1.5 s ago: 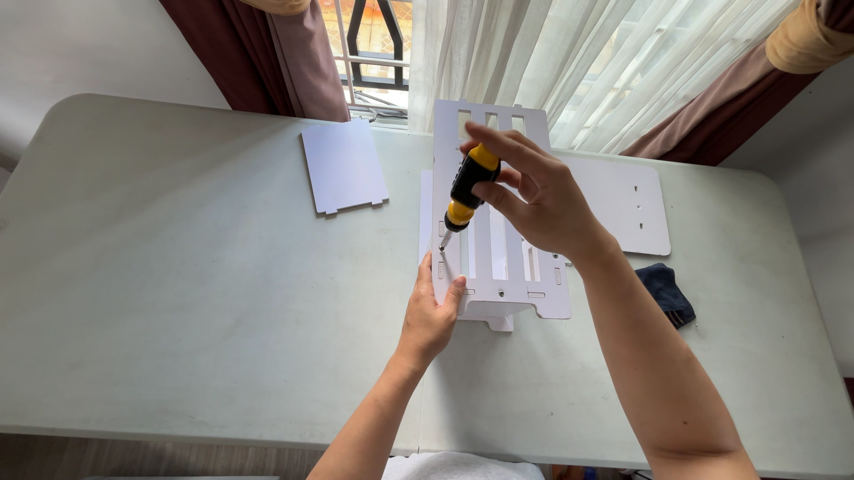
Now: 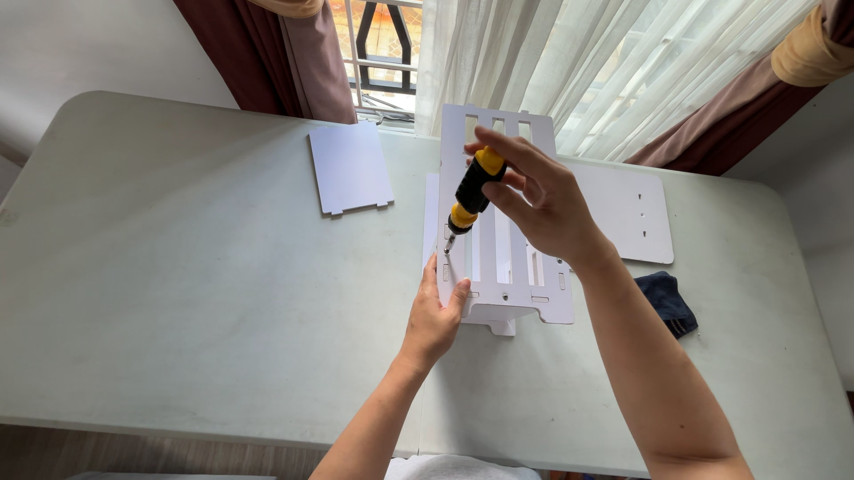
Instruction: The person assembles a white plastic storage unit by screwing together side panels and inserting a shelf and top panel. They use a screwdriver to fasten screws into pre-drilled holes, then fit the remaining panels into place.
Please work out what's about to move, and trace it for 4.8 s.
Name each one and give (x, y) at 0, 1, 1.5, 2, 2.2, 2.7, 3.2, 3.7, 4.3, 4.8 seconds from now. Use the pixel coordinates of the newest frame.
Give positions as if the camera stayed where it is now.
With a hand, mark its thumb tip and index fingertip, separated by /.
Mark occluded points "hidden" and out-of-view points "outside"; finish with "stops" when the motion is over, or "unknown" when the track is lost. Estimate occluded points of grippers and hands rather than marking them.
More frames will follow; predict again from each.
right hand: (483, 192)/(480, 133) (477, 198)/(473, 141) (480, 192)/(474, 141) (480, 200)/(475, 134) (475, 201)/(477, 134) (492, 193)/(489, 128) (483, 200)/(478, 140) (477, 203)/(482, 137) (494, 193)/(496, 128) (490, 195)/(483, 137)

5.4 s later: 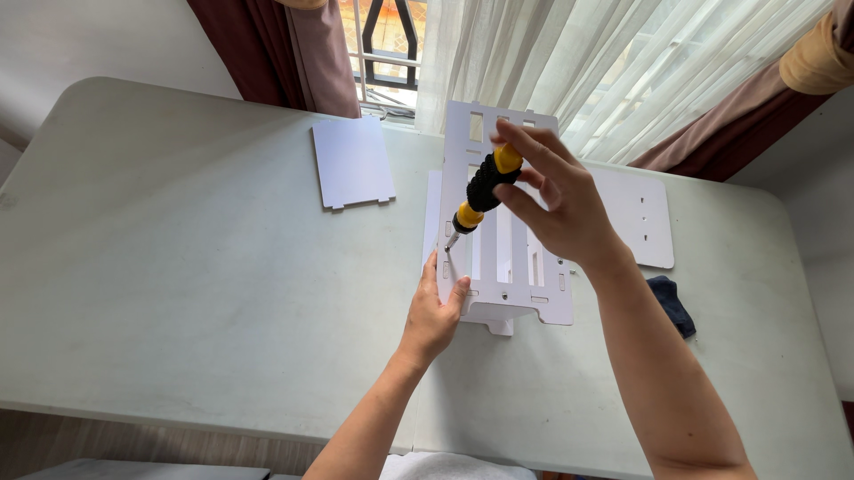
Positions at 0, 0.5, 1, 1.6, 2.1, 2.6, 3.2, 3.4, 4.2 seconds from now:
right hand: (496, 193)/(500, 127) (489, 196)/(486, 136) (484, 208)/(482, 141) (491, 196)/(491, 137) (488, 198)/(489, 133) (486, 204)/(486, 142) (487, 212)/(485, 146) (486, 214)/(486, 153) (486, 199)/(496, 146)

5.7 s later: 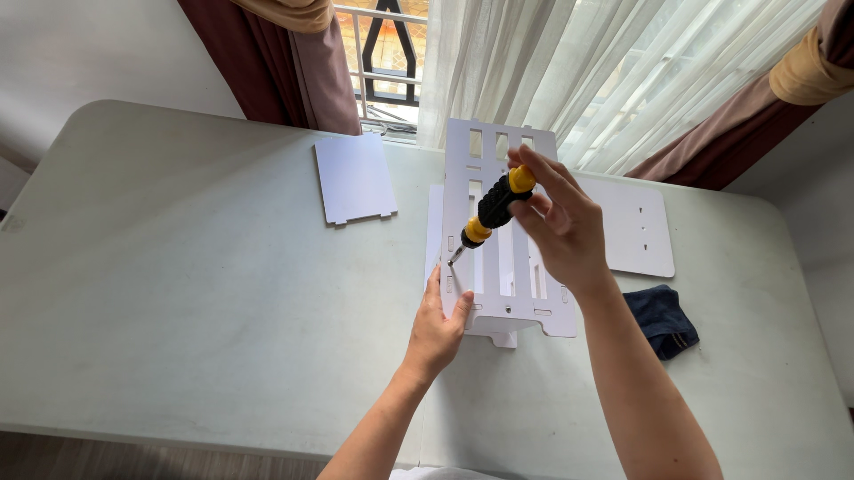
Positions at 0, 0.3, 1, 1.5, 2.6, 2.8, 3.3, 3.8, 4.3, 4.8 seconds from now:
yellow and black screwdriver: (492, 213) (490, 214) (494, 219) (469, 220) (470, 208) (471, 209) (465, 208) (457, 213) (469, 213) (489, 220)
white slatted storage unit: (504, 244) (505, 243) (501, 242) (500, 244) (493, 243) stops
right hand: (511, 208)/(524, 149) (508, 217)/(517, 159) (491, 213)/(521, 173) (477, 228)/(481, 176) (482, 213)/(505, 163) (474, 212)/(498, 151) (484, 210)/(500, 149) (477, 212)/(480, 154) (488, 210)/(503, 152) (481, 211)/(513, 168)

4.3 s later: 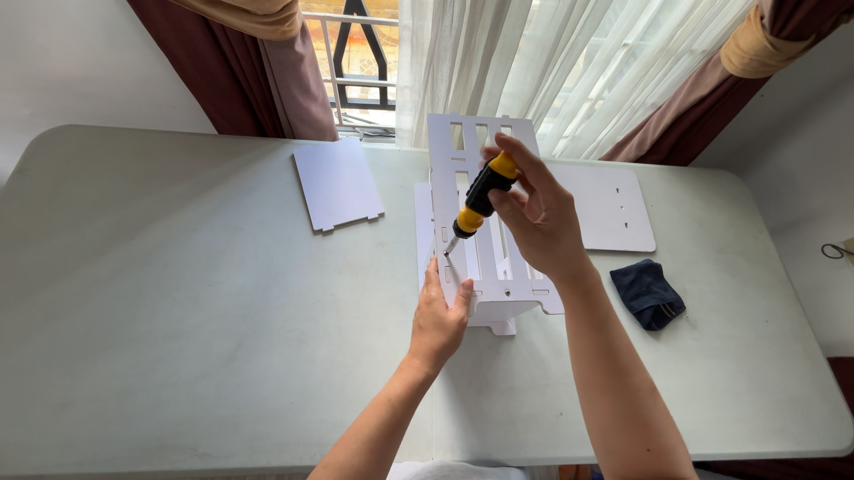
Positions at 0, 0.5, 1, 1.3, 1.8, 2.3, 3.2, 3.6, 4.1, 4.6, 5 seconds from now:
yellow and black screwdriver: (482, 199) (507, 206) (627, 237) (628, 276) (595, 306) (585, 308) (600, 309) stops
white slatted storage unit: (490, 233) (490, 231) (494, 229) (507, 228) (507, 228) (507, 228) (507, 228) (489, 229) (495, 225) (504, 217) (497, 215)
left hand: (471, 279)/(438, 253) (465, 280)/(434, 254) (460, 277)/(420, 251) (529, 300)/(512, 272) (579, 324)/(564, 294) (570, 321)/(559, 295) (428, 236)/(402, 219) (419, 223)/(408, 210) (422, 227)/(414, 208) (422, 256)/(418, 229) (423, 288)/(419, 268)
right hand: (492, 198)/(503, 141) (484, 200)/(512, 156) (667, 241)/(649, 242) (650, 295)/(626, 290) (599, 331)/(590, 329) (580, 335)/(582, 330) (568, 244)/(565, 228) (525, 221)/(520, 204) (529, 223)/(524, 204) (530, 251)/(537, 231) (526, 275)/(535, 261)

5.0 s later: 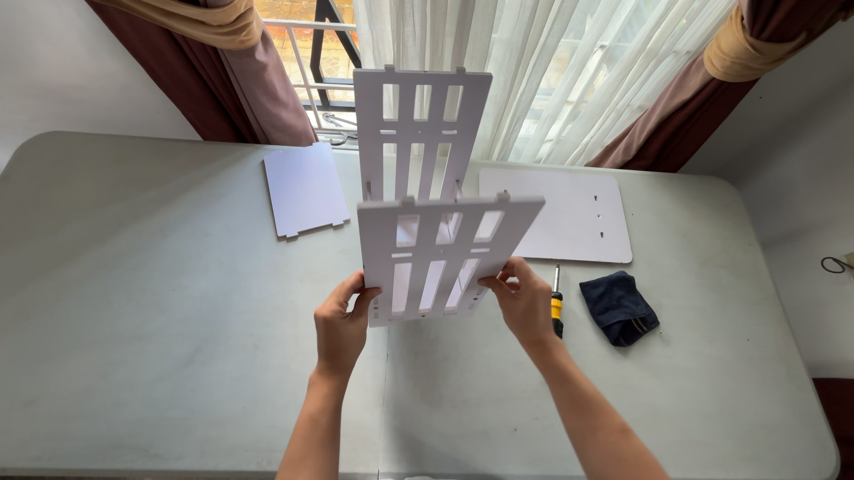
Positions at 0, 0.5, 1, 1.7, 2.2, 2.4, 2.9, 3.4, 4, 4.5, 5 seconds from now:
white slatted storage unit: (430, 216) (427, 221) (428, 220) (439, 237) (426, 242) (427, 241) (422, 244) (427, 245) (450, 251) stops
left hand: (374, 289)/(370, 269) (380, 295)/(376, 279) (382, 289)/(374, 270) (435, 315)/(425, 292) (479, 322)/(462, 284) (393, 274)/(352, 244) (354, 249)/(330, 221) (361, 281)/(342, 253) (361, 326)/(349, 300) (329, 331)/(326, 313) (226, 321)/(224, 303)
right hand: (483, 277)/(492, 264) (482, 283)/(489, 273) (460, 321)/(489, 286) (410, 322)/(470, 279) (457, 300)/(476, 265) (459, 297)/(482, 270) (474, 298)/(481, 280) (505, 271)/(499, 260) (512, 324)/(530, 301) (453, 376)/(442, 365) (336, 351)/(321, 345)

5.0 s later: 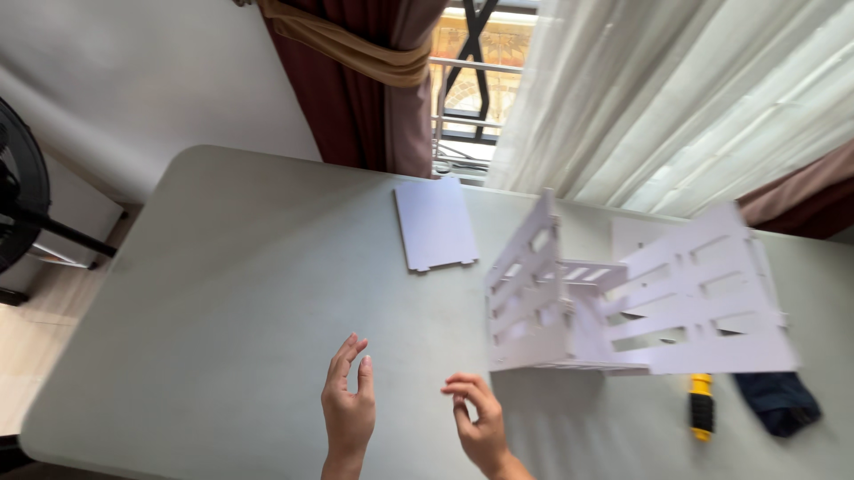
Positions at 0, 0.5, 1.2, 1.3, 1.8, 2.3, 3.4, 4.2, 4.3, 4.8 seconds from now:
white tabbed shelf panel: (435, 224) (435, 224) (435, 224) (435, 224) (430, 218) (424, 216) (436, 379) (668, 456) (670, 448) (673, 412)
left hand: (364, 359)/(360, 338) (303, 331)/(309, 320) (292, 332)/(299, 324) (292, 334)/(299, 324) (296, 337)/(303, 328) (310, 336)/(318, 326) (351, 348)/(362, 337) (543, 414)/(545, 407) (554, 412)/(551, 398) (588, 412)/(583, 396)
right hand: (459, 398)/(446, 391) (419, 278)/(442, 260) (411, 269)/(467, 233) (413, 269)/(468, 233) (424, 265)/(484, 233) (459, 237)/(474, 233) (503, 394)/(503, 378) (658, 435)/(634, 410) (648, 444)/(614, 425) (649, 405)/(628, 388)

